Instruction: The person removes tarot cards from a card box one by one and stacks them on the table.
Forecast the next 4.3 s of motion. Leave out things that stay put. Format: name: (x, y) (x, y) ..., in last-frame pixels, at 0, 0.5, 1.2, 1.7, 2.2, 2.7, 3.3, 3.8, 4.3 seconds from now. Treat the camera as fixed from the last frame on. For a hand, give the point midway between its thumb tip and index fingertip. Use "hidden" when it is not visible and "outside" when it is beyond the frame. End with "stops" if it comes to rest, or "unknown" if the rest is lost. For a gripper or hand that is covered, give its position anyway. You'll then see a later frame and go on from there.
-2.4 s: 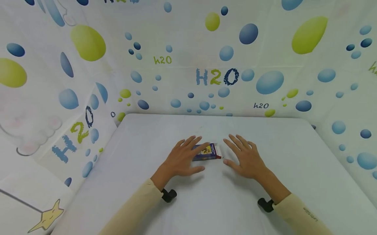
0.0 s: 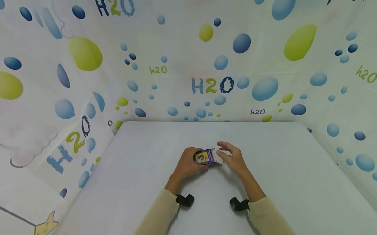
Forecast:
blue and yellow tarot card box: (204, 157) (203, 159) (202, 162) (201, 161) (201, 162) (202, 161) (200, 161) (198, 160) (196, 159)
right hand: (213, 147) (213, 150) (210, 157) (211, 157) (210, 161) (210, 160) (209, 157) (210, 153) (211, 151)

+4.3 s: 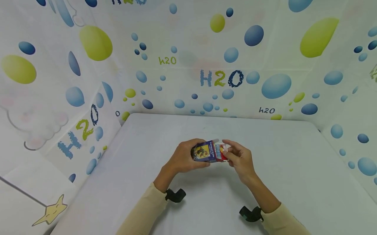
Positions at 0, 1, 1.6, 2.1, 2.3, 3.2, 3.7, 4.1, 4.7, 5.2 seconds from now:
black, blue and red tarot card: (221, 152) (222, 152) (221, 150) (224, 156) (225, 157) (225, 159) (227, 160) (226, 156) (233, 149) (232, 154)
right hand: (219, 146) (226, 147) (227, 149) (224, 150) (223, 150) (221, 152) (223, 152) (226, 150) (233, 146) (232, 150)

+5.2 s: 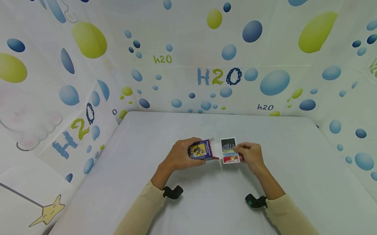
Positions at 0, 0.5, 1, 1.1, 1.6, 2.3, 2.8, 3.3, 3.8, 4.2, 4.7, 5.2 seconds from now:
black, blue and red tarot card: (230, 151) (228, 157) (229, 159) (230, 159) (230, 159) (229, 159) (228, 164) stops
left hand: (199, 151) (199, 152) (199, 151) (199, 151) (199, 151) (196, 151) (197, 150) (200, 154) (202, 157) stops
right hand: (230, 147) (228, 153) (231, 158) (231, 158) (232, 159) (231, 157) (229, 149) (217, 151) (208, 155) stops

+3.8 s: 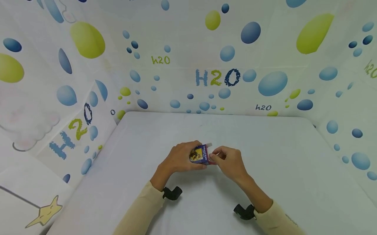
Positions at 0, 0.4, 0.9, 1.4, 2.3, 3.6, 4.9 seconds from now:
right hand: (206, 155) (207, 158) (205, 157) (204, 157) (209, 151) (216, 154) (214, 154)

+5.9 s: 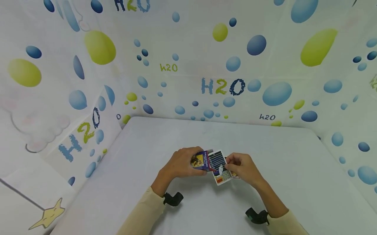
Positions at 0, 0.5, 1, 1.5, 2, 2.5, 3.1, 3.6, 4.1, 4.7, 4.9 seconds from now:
dark striped tarot card with white figure: (220, 167) (224, 163) (230, 160) (232, 163) (232, 166) stops
right hand: (220, 164) (226, 162) (232, 157) (234, 159) (233, 162) stops

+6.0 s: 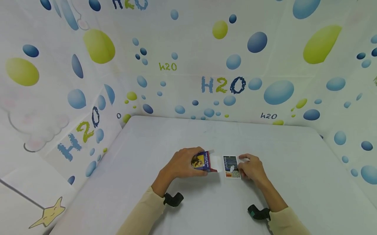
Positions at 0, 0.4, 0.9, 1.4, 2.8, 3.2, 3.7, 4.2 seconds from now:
right hand: (235, 162) (233, 156) (213, 154) (205, 159) (205, 158) (207, 157) (212, 159) (215, 159)

